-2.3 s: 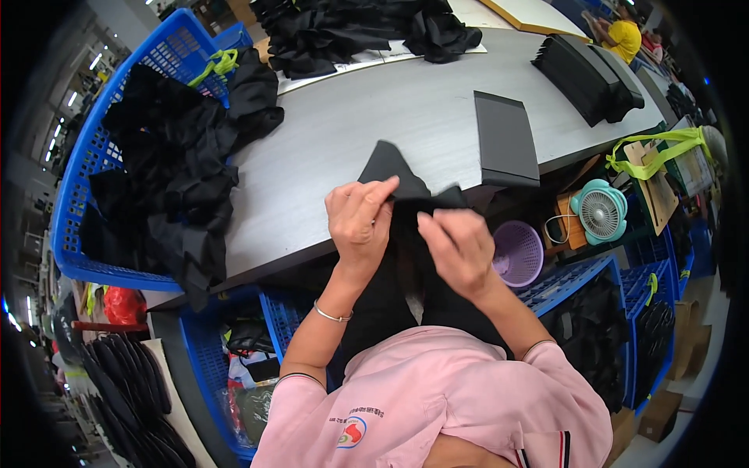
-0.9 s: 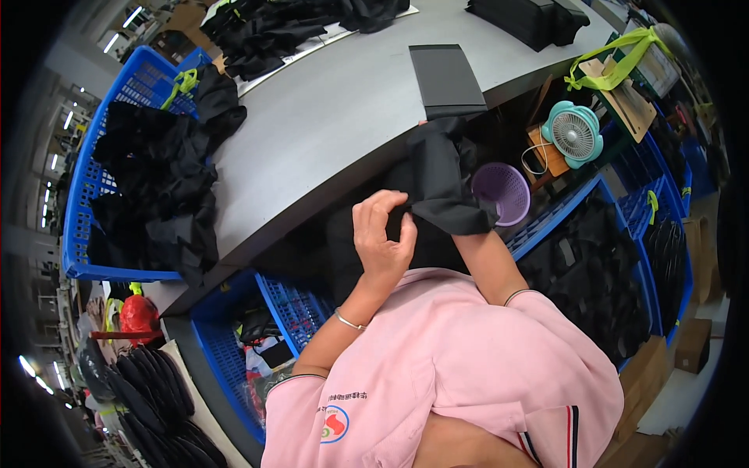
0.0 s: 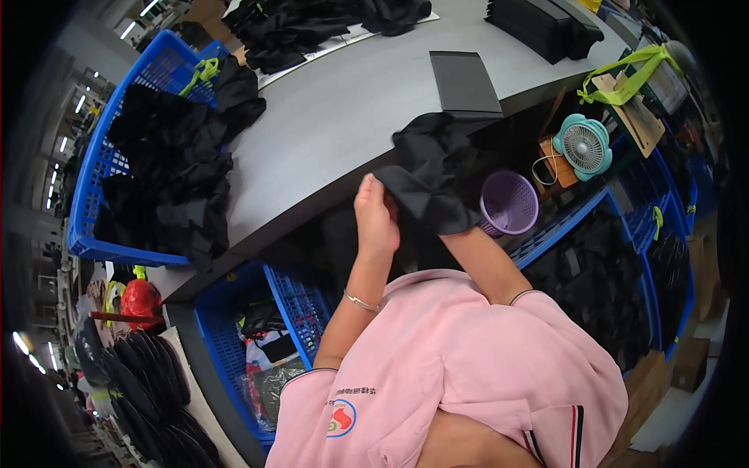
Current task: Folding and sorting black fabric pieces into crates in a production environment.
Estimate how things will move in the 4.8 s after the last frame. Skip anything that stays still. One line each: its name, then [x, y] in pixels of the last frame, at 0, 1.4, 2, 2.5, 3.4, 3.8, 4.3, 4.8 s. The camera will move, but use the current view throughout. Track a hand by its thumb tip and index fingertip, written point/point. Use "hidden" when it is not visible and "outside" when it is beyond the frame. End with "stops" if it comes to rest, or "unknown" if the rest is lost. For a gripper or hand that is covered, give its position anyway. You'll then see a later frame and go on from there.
black fabric sleeve with strap loop: [428, 175] [375, 222] [432, 206] [369, 215] [364, 191] [359, 197] [375, 122] [379, 96]
left hand: [372, 175]/[385, 172] [339, 168]/[352, 172] [423, 221]/[416, 213] [360, 129]/[355, 124] [363, 196]/[369, 182] [350, 194]/[361, 184] [348, 173]/[360, 165] [356, 129]/[362, 124]
right hand: [390, 173]/[400, 165] [383, 177]/[380, 194] [365, 257]/[369, 267] [424, 176]/[416, 181] [407, 150]/[405, 123] [406, 190]/[406, 180] [397, 78]/[399, 74] [382, 140]/[389, 125]

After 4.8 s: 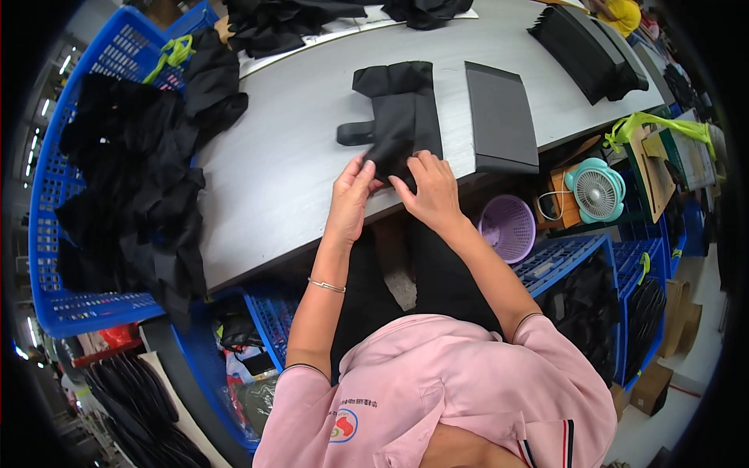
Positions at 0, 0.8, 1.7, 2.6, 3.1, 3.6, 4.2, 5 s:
black fabric sleeve with strap loop: [400, 119] [385, 121] [373, 123] [373, 123] [373, 123] [397, 118] [412, 165] [436, 184]
dark gray stiffener sheet: [502, 117] [502, 117] [507, 112] [382, 252] [428, 248] [433, 230] hidden hidden
left hand: [365, 164]/[372, 153] [341, 155]/[331, 139] [409, 210]/[404, 190] [403, 253]/[402, 223] [397, 219]/[384, 200] [381, 178]/[399, 159] [438, 249]/[459, 238] [414, 259]/[425, 221]
right hand: [396, 180]/[408, 164] [443, 141]/[446, 131] [494, 117]/[496, 124] [442, 277]/[452, 271] [448, 274]/[449, 250] [435, 224]/[433, 204] [426, 221]/[426, 194] [455, 203]/[440, 190]

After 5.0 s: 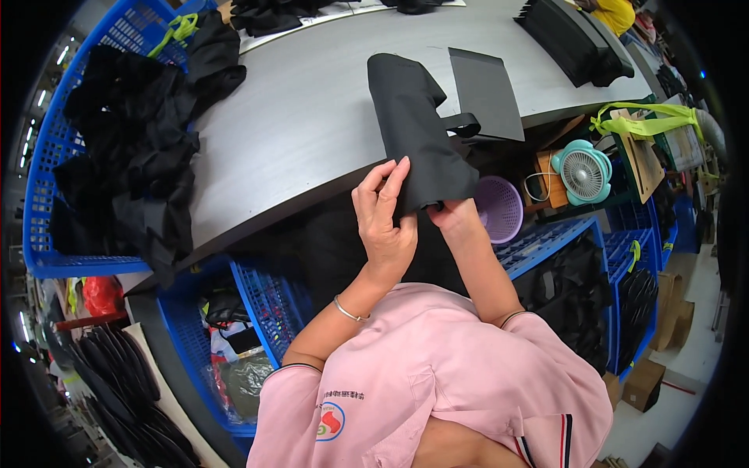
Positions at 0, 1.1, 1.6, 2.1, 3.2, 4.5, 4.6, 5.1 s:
black fabric sleeve with strap loop: [418, 135] [387, 126] [391, 122] [380, 131] [387, 204] [393, 214] stops
left hand: [397, 208]/[406, 162] [360, 190]/[360, 175] [392, 202]/[400, 201] [389, 209]/[389, 199] [365, 222]/[367, 206] [382, 223]/[382, 212] [382, 222]/[379, 211] [376, 225]/[371, 212]
right hand: [437, 158]/[423, 149] [387, 178]/[381, 161] [384, 190]/[382, 177] [374, 196]/[370, 185] [421, 205]/[419, 205] [418, 192]/[408, 193] [416, 189]/[408, 188] [400, 153]/[405, 133]

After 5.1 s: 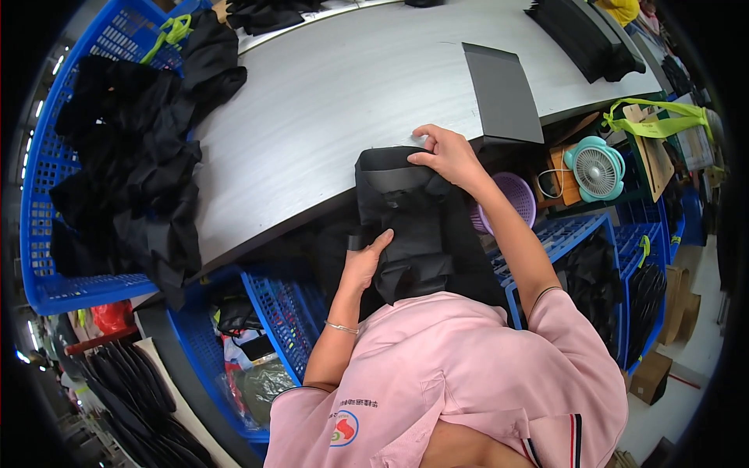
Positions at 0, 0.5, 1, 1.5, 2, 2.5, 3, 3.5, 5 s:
black fabric sleeve with strap loop: [405, 222] [400, 208] [391, 186] [394, 176] [397, 174] [398, 176] [401, 181] [421, 195] hidden
dark gray stiffener sheet: [396, 181] [395, 163] hidden hidden hidden hidden hidden hidden hidden
left hand: [393, 233]/[386, 218] [379, 218]/[378, 207] [394, 274]/[397, 271] [391, 252]/[389, 262] [392, 249]/[391, 259] [395, 249]/[390, 259] [405, 258]/[407, 261] [408, 258]/[406, 246] [284, 236]/[283, 230]
right hand: [416, 157]/[420, 135] [408, 143]/[416, 143] [416, 120]/[427, 114] [448, 130]/[458, 117] [452, 126]/[460, 119] [446, 123]/[457, 123] [445, 116]/[454, 115] [441, 202]/[436, 193] [539, 300]/[552, 297]

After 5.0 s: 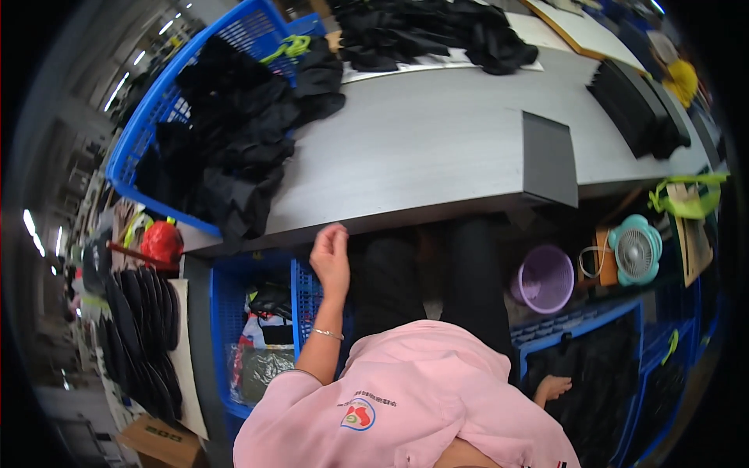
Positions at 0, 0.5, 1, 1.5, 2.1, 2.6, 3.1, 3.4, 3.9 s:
black fabric sleeve with strap loop: hidden [232, 197] [266, 145] [283, 134] [446, 181] [471, 167] [496, 234] [465, 217] [412, 243]
left hand: [340, 234]/[341, 230] [274, 209]/[244, 200] [294, 176]/[280, 153] [287, 153]/[290, 147] [429, 232]/[407, 198] [483, 240]/[483, 232] [495, 308]/[496, 307] [439, 176]/[443, 182] [424, 185]/[428, 188]
right hand: [554, 377]/[568, 378] [544, 316]/[556, 301] [507, 289]/[512, 273] [454, 257]/[452, 242] [471, 222]/[466, 208] [462, 238]/[460, 229] [479, 183]/[473, 174] [447, 212]/[443, 205] [460, 240]/[480, 217]

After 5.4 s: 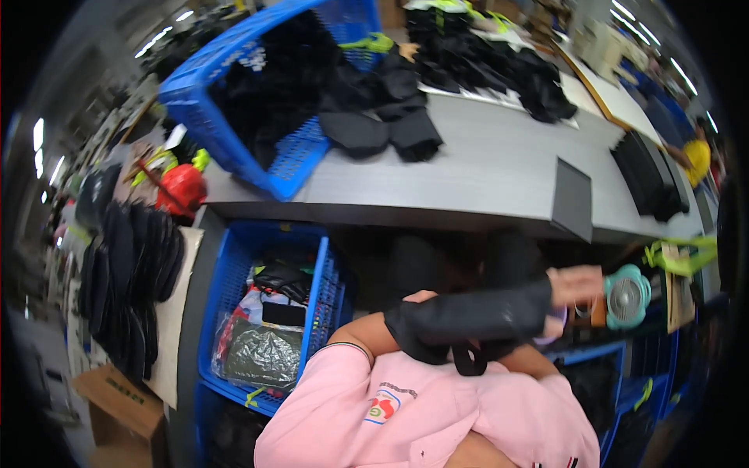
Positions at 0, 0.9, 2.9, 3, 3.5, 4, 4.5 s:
black fabric sleeve with strap loop: [470, 318] [440, 252] [497, 178] [497, 178] [503, 179] [502, 169] [500, 160]
left hand: [487, 249]/[495, 237] [456, 206]/[452, 204] [483, 187]/[484, 180] [488, 189]/[491, 184] [484, 201]/[482, 192] [478, 193]/[468, 177] [475, 184]/[466, 160]
right hand: [401, 301]/[403, 302] [498, 231]/[490, 240] [515, 203]/[514, 203] [518, 211]/[519, 209] [523, 201]/[510, 195] [513, 203]/[528, 194] [549, 196]/[562, 195]

